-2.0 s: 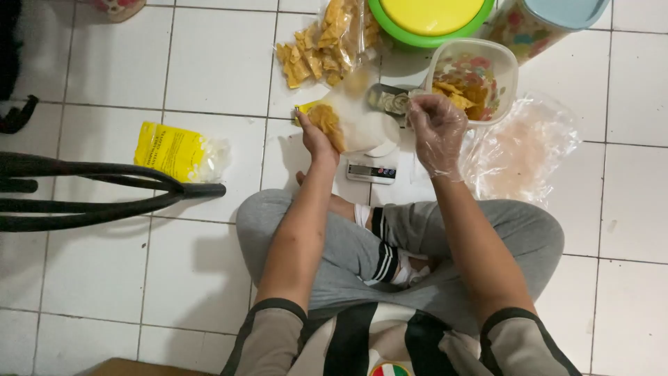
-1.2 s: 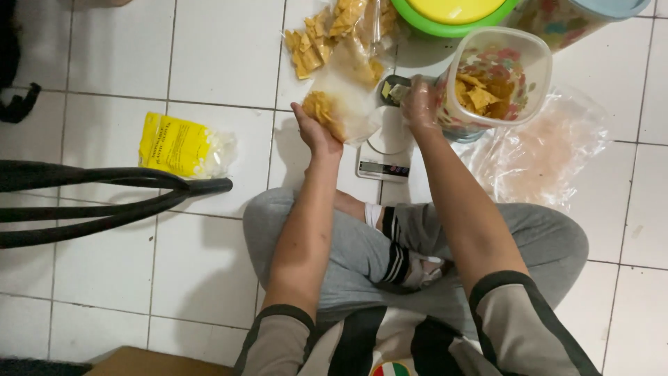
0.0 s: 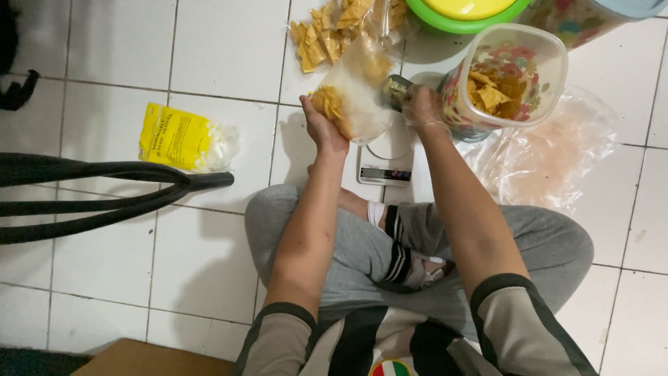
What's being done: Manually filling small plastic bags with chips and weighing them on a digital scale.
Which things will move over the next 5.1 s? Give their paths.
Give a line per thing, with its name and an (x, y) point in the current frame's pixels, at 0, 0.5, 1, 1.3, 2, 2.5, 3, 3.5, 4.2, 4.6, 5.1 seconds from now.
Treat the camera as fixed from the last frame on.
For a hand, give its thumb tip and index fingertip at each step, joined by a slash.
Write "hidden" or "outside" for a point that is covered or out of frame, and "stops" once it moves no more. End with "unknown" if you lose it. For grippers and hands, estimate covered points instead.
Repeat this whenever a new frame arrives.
small clear plastic bag of chips: (352, 96) (350, 98) (354, 96) (354, 96) (353, 97) (352, 103) (358, 109) (362, 114) (378, 128) (381, 128) (385, 137)
small round paper label: hidden hidden hidden hidden (394, 88) (404, 92) (398, 100) (398, 124) hidden hidden hidden
left hand: (300, 96)/(319, 95) (299, 91)/(318, 92) (301, 89)/(318, 91) (301, 89)/(320, 92) (302, 91)/(321, 89) (300, 91)/(319, 90) (309, 92)/(328, 93) (318, 88)/(338, 93) (357, 95)/(357, 102) (360, 93)/(369, 97) (363, 95)/(367, 105)
right hand: (399, 99)/(407, 98) (408, 86)/(415, 89) (404, 83)/(401, 94) (404, 96)/(403, 92) (403, 87)/(400, 86) (421, 82)/(419, 88) (407, 102)/(410, 100) (407, 121)/(406, 119) (385, 122)/(386, 115) (385, 120)/(385, 116) (405, 132)/(396, 121)

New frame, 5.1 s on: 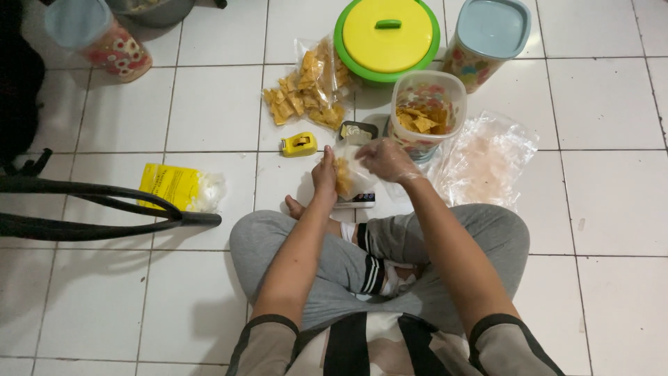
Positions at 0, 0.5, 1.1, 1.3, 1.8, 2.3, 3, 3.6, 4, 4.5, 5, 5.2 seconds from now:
small clear plastic bag of chips: (351, 174) (360, 180) (357, 197) (373, 183) (372, 182) (376, 170) (370, 180) (385, 180) (387, 180) (386, 180) (374, 159) (376, 163)
left hand: (329, 146)/(335, 158) (350, 154)/(350, 168) (370, 172)/(383, 195) (341, 148)/(375, 162) (354, 155)/(370, 157) (359, 149)/(368, 146) (352, 158)/(357, 158) (363, 174)/(363, 173) (366, 177)/(368, 174) (364, 177)/(367, 172) (377, 180)/(377, 172) (392, 185)/(388, 178)
right hand: (362, 162)/(355, 157) (380, 156)/(376, 151) (384, 185)/(384, 185) (398, 166)/(398, 166) (392, 172)/(393, 173) (394, 162)/(401, 163) (398, 164)/(397, 162) (406, 158)/(406, 156) (409, 154)/(408, 154) (407, 153)/(406, 153) (375, 170)/(376, 159) (396, 160)/(388, 162)

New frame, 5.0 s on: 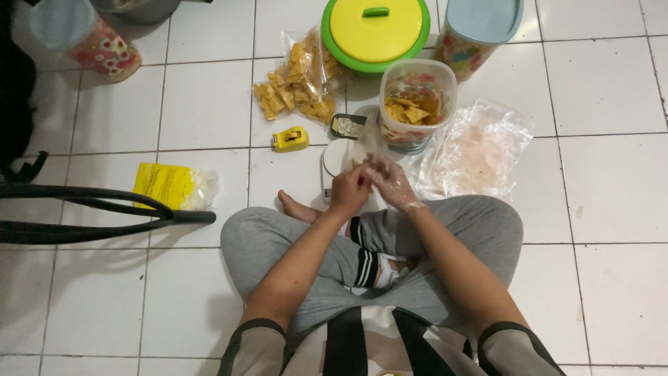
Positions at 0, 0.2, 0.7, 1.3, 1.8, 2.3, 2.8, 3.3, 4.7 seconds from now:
small clear plastic bag of chips: (364, 157) (367, 162) (366, 167) (368, 171) (361, 174) (362, 178) (368, 187) (364, 175) (362, 175)
left hand: (368, 178)/(368, 170) (383, 183)/(378, 176) (344, 161)/(349, 160) (361, 169)/(360, 156) (343, 155)/(350, 157) (345, 157)/(353, 159) (348, 161)/(356, 155) (345, 156)/(350, 154) (341, 161)/(347, 154)
right hand: (365, 169)/(367, 157) (386, 157)/(379, 160) (393, 156)/(391, 154) (394, 155)/(391, 154) (381, 169)/(381, 165) (387, 157)/(385, 153) (388, 163)/(386, 154) (399, 152)/(391, 153) (395, 160)/(395, 155)

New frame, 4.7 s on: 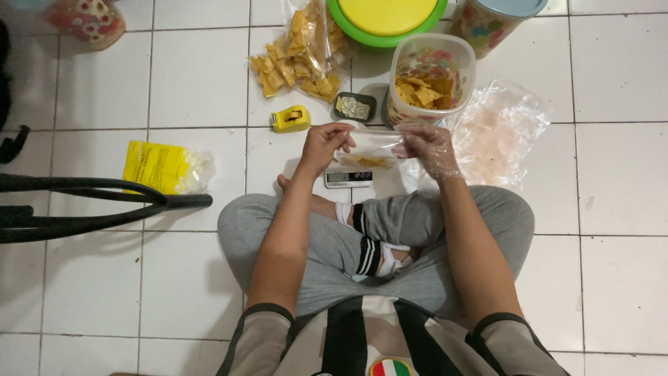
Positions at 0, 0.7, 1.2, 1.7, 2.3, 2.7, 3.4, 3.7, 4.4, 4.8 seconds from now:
small clear plastic bag of chips: (368, 151) (369, 151) (369, 163) (370, 169) (366, 158) stops
left hand: (347, 135)/(353, 129) (353, 141)/(352, 131) (357, 143)/(357, 142) (359, 147)/(361, 147) (350, 136)/(359, 129) (356, 146)/(358, 140) (348, 140)/(355, 135) (353, 144)/(354, 137) (349, 138)/(351, 131) (350, 140)/(351, 133)
right hand: (405, 137)/(404, 130) (401, 143)/(405, 124) (394, 150)/(392, 145) (394, 151)/(392, 152) (401, 146)/(395, 137) (400, 148)/(397, 140) (401, 144)/(395, 139) (401, 143)/(397, 135) (395, 144)/(393, 138) (391, 144)/(390, 136)

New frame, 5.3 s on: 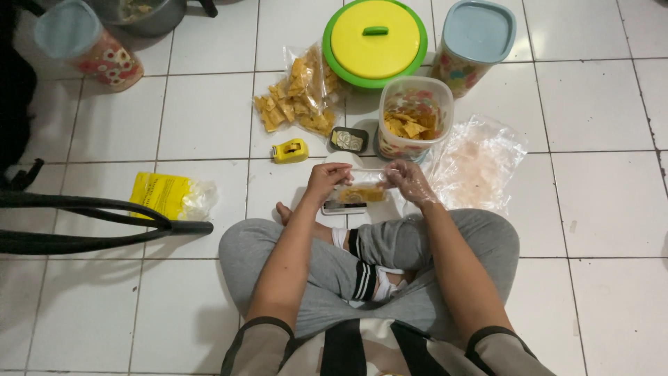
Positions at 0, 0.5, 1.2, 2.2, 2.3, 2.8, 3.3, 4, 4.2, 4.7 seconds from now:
left hand: (348, 172)/(350, 165) (341, 170)/(345, 164) (346, 169)/(347, 163) (347, 171)/(345, 159) (348, 172)/(346, 164) (343, 172)/(346, 164) (351, 185)/(353, 179) (344, 172)/(349, 165) (343, 175)/(348, 167) (353, 180)/(351, 168)

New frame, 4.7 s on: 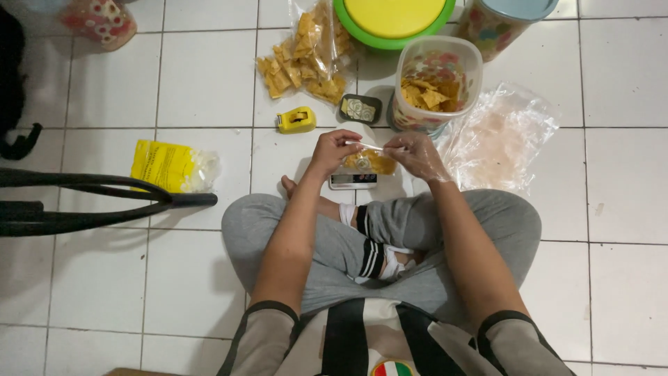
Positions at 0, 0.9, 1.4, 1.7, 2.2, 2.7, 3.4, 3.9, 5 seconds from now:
small clear plastic bag of chips: (369, 160) (290, 153) (291, 147) (289, 146) (291, 149) (290, 151) (291, 151) (290, 151) (380, 167)
left hand: (362, 150)/(360, 137) (277, 125)/(277, 119) (278, 128)/(280, 129) (280, 126)/(283, 128) (277, 122)/(281, 126) (272, 123)/(274, 125) (268, 139)/(271, 139) (268, 140)/(271, 141) (371, 146)/(371, 145)
right hand: (389, 154)/(386, 148) (295, 144)/(297, 142) (291, 134)/(294, 134) (289, 135)/(290, 133) (292, 139)/(292, 136) (292, 140)/(293, 138) (292, 142)/(292, 137) (286, 140)/(281, 130) (388, 159)/(383, 150)

